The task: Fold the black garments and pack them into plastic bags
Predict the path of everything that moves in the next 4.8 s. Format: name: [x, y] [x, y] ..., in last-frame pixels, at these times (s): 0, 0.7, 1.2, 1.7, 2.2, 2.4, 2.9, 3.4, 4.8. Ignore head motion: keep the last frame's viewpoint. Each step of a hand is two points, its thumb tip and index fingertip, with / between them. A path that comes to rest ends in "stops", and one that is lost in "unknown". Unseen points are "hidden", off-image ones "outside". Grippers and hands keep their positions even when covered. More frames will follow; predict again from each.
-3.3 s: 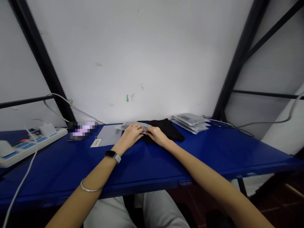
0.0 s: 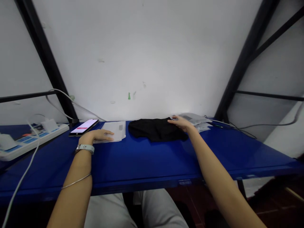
frosted plastic bag: [194, 118] [194, 118] [194, 118] [194, 118] [194, 118] [194, 118] [185, 117] [142, 124] [143, 122]
black garment: [169, 127] [167, 126] [162, 126] [154, 127] [152, 121] [150, 132] stops
right hand: [169, 121]/[170, 118] [175, 122]/[174, 120] [160, 123]/[165, 116] [165, 129]/[161, 122] [174, 115]/[172, 112] [169, 115]/[173, 103] [192, 118]/[189, 115] [154, 129]/[149, 122] [153, 126]/[151, 126]

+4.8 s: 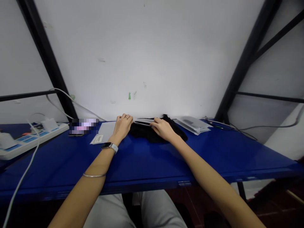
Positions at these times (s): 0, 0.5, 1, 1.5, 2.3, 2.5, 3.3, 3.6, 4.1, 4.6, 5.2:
frosted plastic bag: [143, 122] [144, 122] [150, 124] [148, 121] [115, 130] [109, 132] [107, 133] stops
black garment: hidden hidden hidden [161, 122] [171, 127] [168, 127] [163, 126] [156, 122] [157, 126] [151, 119] [151, 125]
left hand: [133, 121]/[134, 122] [137, 122]/[137, 122] [144, 126]/[145, 126] [132, 125]/[145, 118] unknown
right hand: [154, 126]/[151, 126] [154, 126]/[150, 122] [155, 129]/[153, 125] [157, 125]/[151, 119] [176, 118]/[173, 119] [172, 125]/[175, 125] [165, 120]/[171, 114] [162, 115]/[161, 109] [180, 130]/[175, 127] [176, 111]/[173, 107] [132, 142]/[122, 141]

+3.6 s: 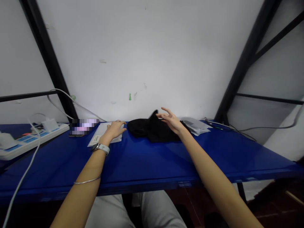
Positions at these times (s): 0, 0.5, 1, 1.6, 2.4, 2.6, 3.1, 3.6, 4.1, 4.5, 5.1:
frosted plastic bag: [195, 124] [195, 124] [195, 124] [195, 124] [190, 122] [189, 122] [164, 111] [163, 120] [171, 119] [168, 104] [148, 127]
black garment: [156, 123] [157, 127] [152, 120] [153, 134] stops
left hand: [125, 128]/[126, 124] [139, 129]/[140, 128] [127, 109]/[129, 108] [141, 127]/[146, 121] [143, 128]/[146, 127] [142, 128]/[146, 126] [143, 129]/[141, 123] [141, 134]/[139, 130] [136, 132]/[137, 129] [147, 132]/[144, 129] [130, 124]/[130, 120]
right hand: [163, 116]/[161, 109] [180, 131]/[175, 128] [175, 112]/[173, 108] [132, 143]/[123, 142] [189, 128]/[188, 122] [191, 124]/[189, 122] [172, 115]/[169, 110] [168, 124]/[164, 123] [177, 121]/[174, 121] [179, 110]/[174, 106] [161, 132]/[163, 129]

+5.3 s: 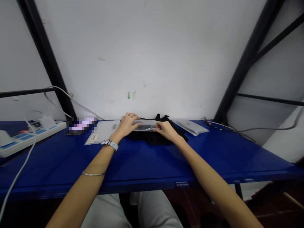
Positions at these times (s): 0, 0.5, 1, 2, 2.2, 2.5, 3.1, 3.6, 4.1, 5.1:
frosted plastic bag: [144, 125] [137, 124] [147, 121] [144, 121] [144, 120] [143, 123] [147, 121] [108, 130] [106, 131] [101, 131]
black garment: hidden hidden hidden hidden hidden hidden [159, 123] [165, 124] [162, 126] [141, 119]
left hand: [140, 124]/[140, 121] [152, 130]/[152, 130] [142, 124]/[143, 126] [136, 120]/[137, 121] [137, 120]/[137, 121] [142, 122]/[143, 123] [132, 124]/[144, 118] [97, 133]/[104, 129] [118, 130]/[120, 125] [131, 124]/[129, 110]
right hand: [155, 130]/[157, 130] [152, 129]/[156, 131] [160, 123]/[159, 125] [156, 126]/[152, 126] [156, 126]/[154, 126] [153, 129]/[154, 120] [160, 125]/[153, 120] [169, 123]/[163, 118] [166, 126]/[171, 128] [150, 112]/[149, 103]

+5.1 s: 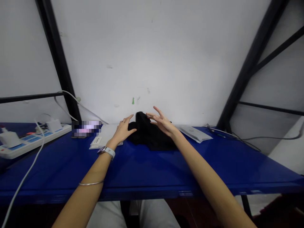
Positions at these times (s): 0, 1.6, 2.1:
frosted plastic bag: [195, 133] [188, 130] [180, 113]
black garment: [145, 125] [154, 132] [154, 132]
left hand: [134, 129]/[133, 115] [131, 123]/[131, 117] [137, 128]/[137, 118]
right hand: [154, 118]/[153, 109] [192, 138]/[189, 132] [186, 121]/[184, 115]

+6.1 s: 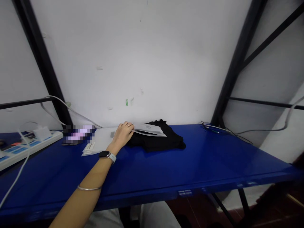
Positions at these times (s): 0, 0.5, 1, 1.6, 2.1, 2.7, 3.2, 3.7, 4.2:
frosted plastic bag: [148, 130] [144, 129] [144, 127] [115, 116] [111, 123] [102, 137] stops
black garment: hidden hidden hidden [164, 112] [161, 126] [155, 132] [159, 132] [152, 128] [157, 121]
left hand: [133, 130]/[134, 131] [134, 130]/[134, 130] [143, 131]/[143, 131] [100, 123]/[109, 116] unknown

